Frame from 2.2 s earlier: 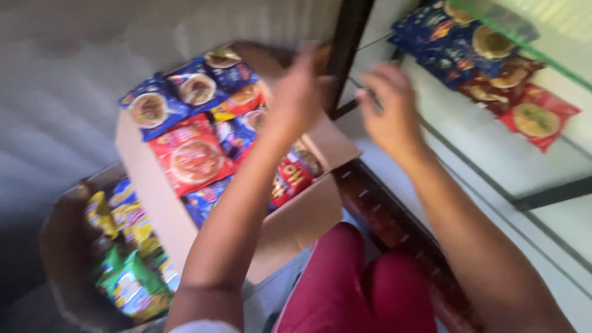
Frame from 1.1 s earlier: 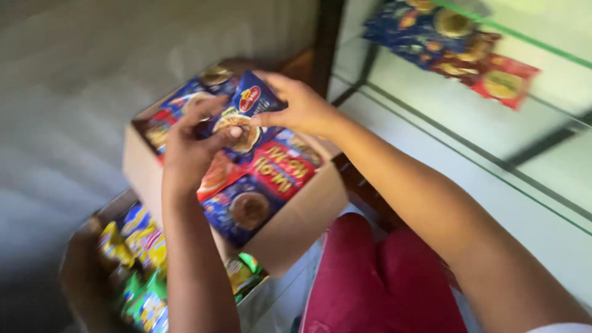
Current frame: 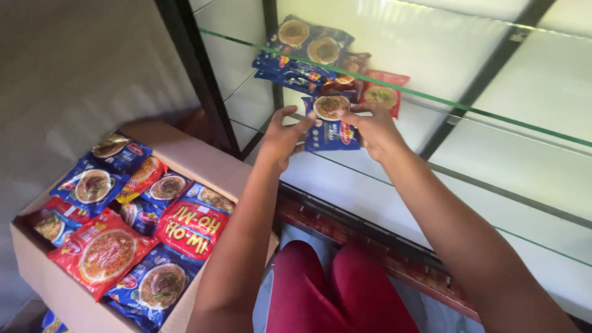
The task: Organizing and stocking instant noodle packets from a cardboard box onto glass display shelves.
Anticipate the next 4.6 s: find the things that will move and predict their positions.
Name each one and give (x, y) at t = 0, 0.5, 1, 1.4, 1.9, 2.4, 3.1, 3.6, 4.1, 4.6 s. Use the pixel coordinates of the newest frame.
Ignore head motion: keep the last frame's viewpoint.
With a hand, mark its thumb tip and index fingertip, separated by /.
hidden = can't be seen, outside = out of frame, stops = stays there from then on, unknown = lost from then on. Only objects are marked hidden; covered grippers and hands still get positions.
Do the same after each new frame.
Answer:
blue noodle packet: (331, 122) (268, 89) (256, 85) (247, 88) stops
blue noodle packet: (92, 185) (92, 185) (92, 185) (92, 185) (98, 187) (174, 166) (278, 126) (293, 106) (287, 101) (270, 104)
left hand: (312, 113)/(296, 110) (268, 114)/(268, 93) (253, 114)/(252, 93) (115, 161)/(116, 162) (66, 188)/(81, 196) (154, 185)/(136, 156) (255, 132)/(247, 127) (276, 115)/(263, 105) (269, 94)/(260, 80) (243, 109)/(238, 97)
right hand: (338, 111)/(342, 108) (273, 85)/(283, 94) (270, 96)/(266, 90) (156, 153)/(141, 148) (97, 193)/(100, 181) (169, 152)/(181, 139) (288, 108)/(291, 108) (294, 114)/(310, 88) (283, 126)/(282, 102) (253, 129)/(247, 102)

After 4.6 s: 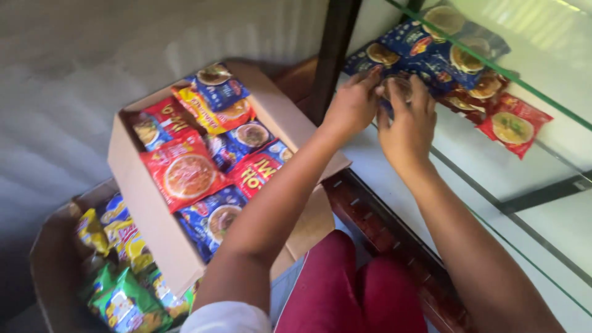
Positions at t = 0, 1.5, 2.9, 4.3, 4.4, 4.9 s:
blue noodle packet: (218, 85) (245, 95) (437, 124) (428, 115) stops
red Ho-Mi noodle packet: (262, 170) (262, 170) (262, 170) (292, 159) (297, 154) (356, 146)
left hand: (378, 89)/(378, 74) (242, 93)/(229, 96) (408, 132)/(412, 101) (290, 160)/(280, 131) (295, 156)/(281, 121) (355, 148)/(353, 140)
right hand: (379, 113)/(390, 83) (251, 129)/(249, 103) (442, 119)/(471, 123) (299, 178)/(313, 149) (302, 174)/(322, 139) (373, 143)/(355, 145)

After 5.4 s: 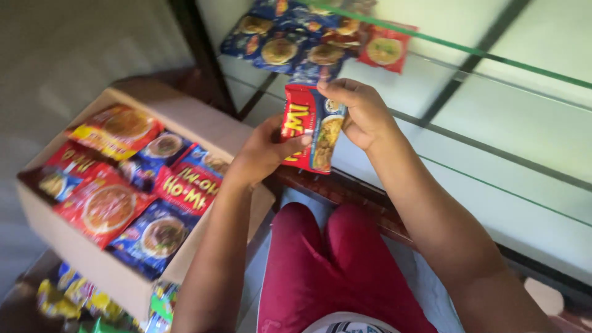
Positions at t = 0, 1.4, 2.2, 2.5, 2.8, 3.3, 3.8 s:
red Ho-Mi noodle packet: (312, 128) (426, 67) (418, 69) stops
red-orange noodle packet: (105, 205) (105, 205) (105, 205) (105, 205) (99, 205) (150, 168) (281, 114)
left hand: (310, 138)/(305, 124) (389, 67)/(404, 55) (175, 156)/(163, 139) (91, 217)/(54, 217) (107, 223)/(88, 209) (123, 192)/(112, 178) (261, 131)/(254, 111)
right hand: (325, 86)/(324, 89) (435, 63)/(440, 68) (219, 161)/(215, 156) (135, 211)/(128, 188) (119, 220)/(119, 197) (161, 172)/(156, 157) (281, 101)/(276, 99)

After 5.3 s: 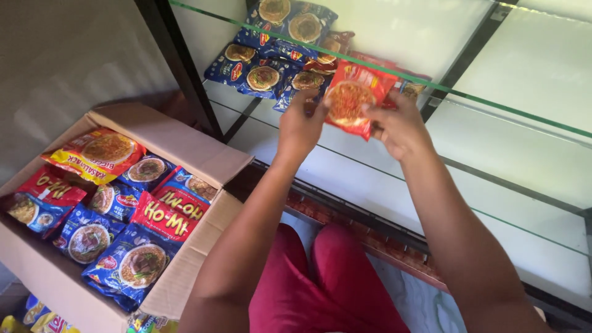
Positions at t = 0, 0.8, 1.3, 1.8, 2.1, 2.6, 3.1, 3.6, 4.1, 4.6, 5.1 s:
blue noodle packet: (264, 78) (264, 78) (264, 78) (264, 78) (264, 78) (258, 79) (270, 71) (315, 18) (333, 28) (337, 29) (323, 28)
blue noodle packet: (301, 89) (301, 89) (301, 89) (301, 89) (301, 93) (301, 98) (330, 67) (372, 35) (368, 41) (372, 42) (368, 41)
red Ho-Mi noodle packet: (409, 89) (407, 96) (428, 77) (361, 54) (358, 51) (357, 45) (357, 45) hidden hidden hidden hidden
red-orange noodle packet: (355, 98) (366, 71) (365, 71) (358, 84) stops
left hand: (325, 103)/(313, 94) (372, 105)/(366, 67) (353, 92)/(366, 64) (317, 102)/(300, 67) (321, 119)/(282, 82) (272, 93)/(242, 75) (275, 86)/(250, 68) (325, 34)/(313, 8) (339, 60)/(331, 8) (334, 62)/(336, 16) (232, 55)/(208, 41)
right hand: (363, 107)/(367, 92) (403, 87)/(432, 91) (439, 74)/(439, 75) (370, 44)/(384, 54) (370, 41)/(381, 58) (301, 105)/(317, 104) (345, 70)/(347, 71) (386, 36)/(392, 41) (357, 65)/(366, 30) (355, 85)/(368, 29) (269, 83)/(273, 65)

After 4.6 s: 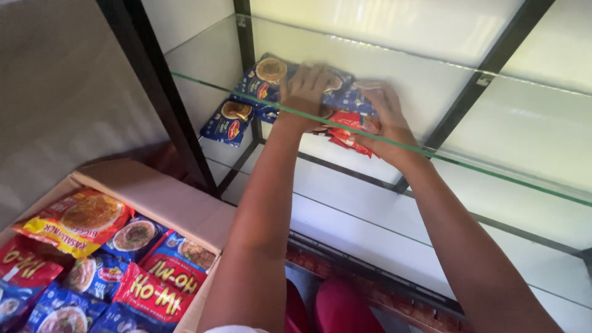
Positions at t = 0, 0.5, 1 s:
blue noodle packet: (328, 84) (315, 83) (315, 83)
left hand: (329, 115)/(330, 76) (229, 109)/(205, 96) (226, 128)/(213, 127)
right hand: (353, 139)/(362, 90) (268, 137)/(271, 119) (229, 125)/(233, 113)

